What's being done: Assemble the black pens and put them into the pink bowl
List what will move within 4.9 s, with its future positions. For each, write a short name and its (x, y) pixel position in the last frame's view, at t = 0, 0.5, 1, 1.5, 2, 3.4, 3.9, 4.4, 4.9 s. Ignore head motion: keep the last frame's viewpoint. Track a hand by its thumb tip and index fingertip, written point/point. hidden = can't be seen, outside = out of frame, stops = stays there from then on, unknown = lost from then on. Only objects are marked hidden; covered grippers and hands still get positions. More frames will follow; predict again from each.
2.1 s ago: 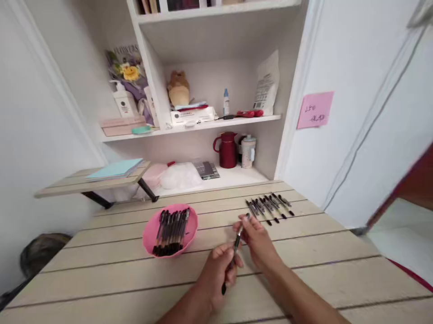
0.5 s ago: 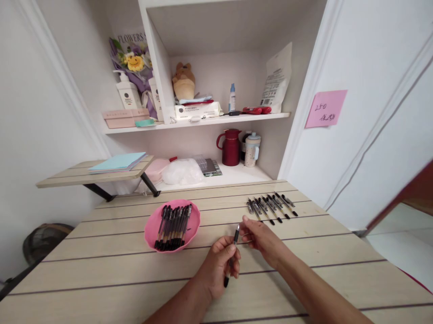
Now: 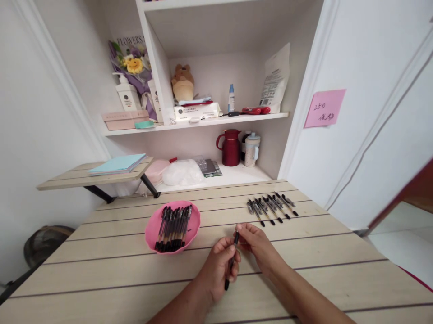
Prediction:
small silver pen tip: (237, 229) (238, 229) (238, 228) (253, 216) (248, 216) hidden hidden hidden hidden
left hand: (236, 246)/(235, 247) (235, 245)/(236, 247) (234, 244)/(236, 245) (239, 251)/(242, 251) (236, 249)/(242, 243) (237, 250)/(242, 246) (237, 250)/(241, 246) (240, 252)/(244, 254) (242, 254)/(244, 254)
right hand: (238, 227)/(240, 237) (241, 227)/(235, 229) (241, 227)/(236, 231) (255, 214)/(252, 212) (252, 217)/(249, 215) (254, 215)/(256, 217) (255, 216)/(256, 219) (242, 244)/(242, 239) (243, 246)/(249, 249)

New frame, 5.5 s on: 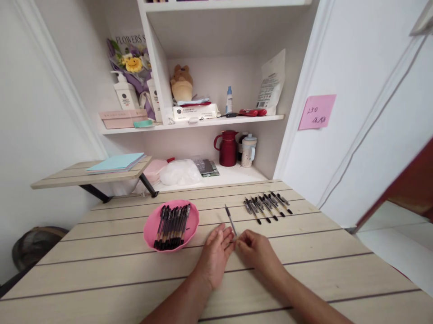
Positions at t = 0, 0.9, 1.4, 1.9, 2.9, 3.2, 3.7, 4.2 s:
black gel pen: (231, 222) (245, 209) stops
right hand: (241, 241)/(242, 248) (253, 221)/(257, 224) (252, 220)/(252, 221) (251, 218)/(253, 219) (255, 223)/(259, 226) (252, 223)/(255, 226) (258, 220)/(261, 222) (273, 221)/(274, 225)

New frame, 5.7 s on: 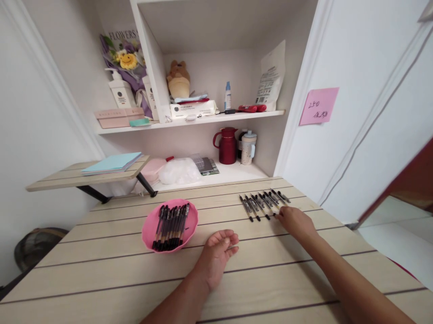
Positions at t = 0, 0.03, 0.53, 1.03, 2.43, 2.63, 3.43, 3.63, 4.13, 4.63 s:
black gel pen: hidden hidden hidden hidden (227, 269) (227, 270) (228, 267) (228, 268) (228, 267) (224, 260)
clear pen cap with black clip: hidden hidden hidden hidden (232, 244) (234, 243) (246, 196) (238, 200) (235, 203) (235, 206)
small silver pen tip: hidden hidden hidden hidden hidden hidden (235, 237) (236, 237) (236, 237) (228, 228)
left hand: (229, 239)/(231, 234) (229, 239)/(231, 234) (214, 226)/(216, 219) (160, 225)/(158, 227) (235, 253)/(236, 258) (236, 256)/(237, 257) (234, 257)/(239, 254) (233, 256)/(240, 253) (232, 257)/(240, 252) (229, 249)/(231, 247)
right hand: (279, 216)/(282, 219) (278, 217)/(281, 220) (247, 242)/(248, 246) (245, 240)/(245, 243) (232, 229)/(228, 237) unknown

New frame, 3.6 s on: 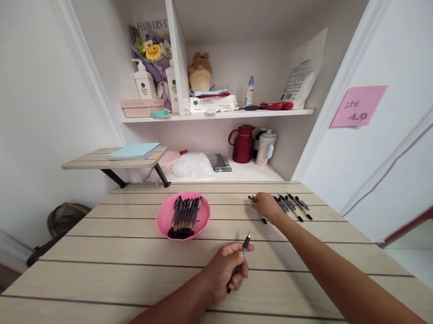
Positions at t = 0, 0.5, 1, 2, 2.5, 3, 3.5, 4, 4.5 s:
small silver pen tip: (250, 235) (250, 235) (242, 224) (242, 229) (243, 228) (249, 220) (264, 213) hidden hidden
left hand: (246, 253)/(252, 251) (245, 253)/(252, 250) (242, 246)/(243, 243) (241, 241)/(242, 246) (240, 240)/(241, 245) (242, 243)/(245, 247) stops
right hand: (254, 205)/(253, 204) (252, 204)/(252, 205) (245, 222)/(244, 234) (244, 228)/(241, 233) (246, 227)/(240, 229) (252, 220)/(247, 220) (265, 215)/(262, 214) (256, 214)/(259, 218) (256, 211)/(260, 215)

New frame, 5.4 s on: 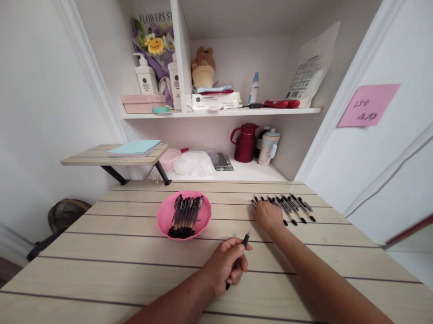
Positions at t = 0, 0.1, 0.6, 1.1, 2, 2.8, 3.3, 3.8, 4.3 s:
black gel pen: (237, 261) (237, 261) (234, 255) (237, 223) (253, 209) stops
left hand: (244, 245)/(249, 249) (245, 246)/(249, 249) (237, 238)/(239, 239) (226, 230)/(230, 225) (234, 235)/(238, 232) (190, 219)/(188, 220) (198, 218)/(189, 217) (191, 217)/(187, 217) (183, 216)/(179, 219)
right hand: (256, 209)/(259, 211) (255, 208)/(259, 211) (248, 233)/(251, 246) (245, 240)/(245, 249) (257, 229)/(256, 233) (261, 233)/(258, 232) (259, 228)/(256, 225) (245, 239)/(243, 243) (245, 241)/(246, 253)

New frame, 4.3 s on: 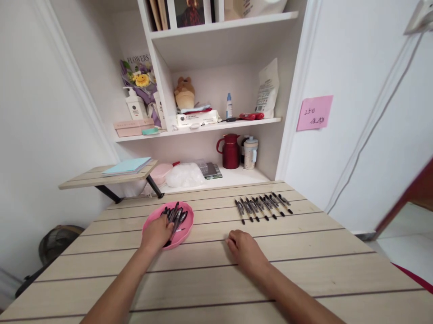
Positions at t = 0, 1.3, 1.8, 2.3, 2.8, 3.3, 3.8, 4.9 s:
black gel pen: (175, 221) (230, 260) (231, 262) (224, 252) (222, 251) stops
clear pen cap with black clip: (179, 212) (233, 233) (238, 228) (241, 208) (226, 202) (228, 206) stops
left hand: (174, 223)/(170, 227) (238, 252)/(245, 256) (237, 255)/(246, 249) (228, 242)/(233, 236) (226, 241)/(232, 237) (226, 242)/(232, 237) (226, 239)/(230, 235) (225, 238)/(227, 237)
right hand: (229, 238)/(231, 249) (238, 225)/(241, 238) (247, 217)/(247, 230) (240, 213)/(242, 209) (231, 209)/(231, 205) (235, 200)/(235, 200) (230, 211)/(232, 223) (227, 220)/(228, 228)

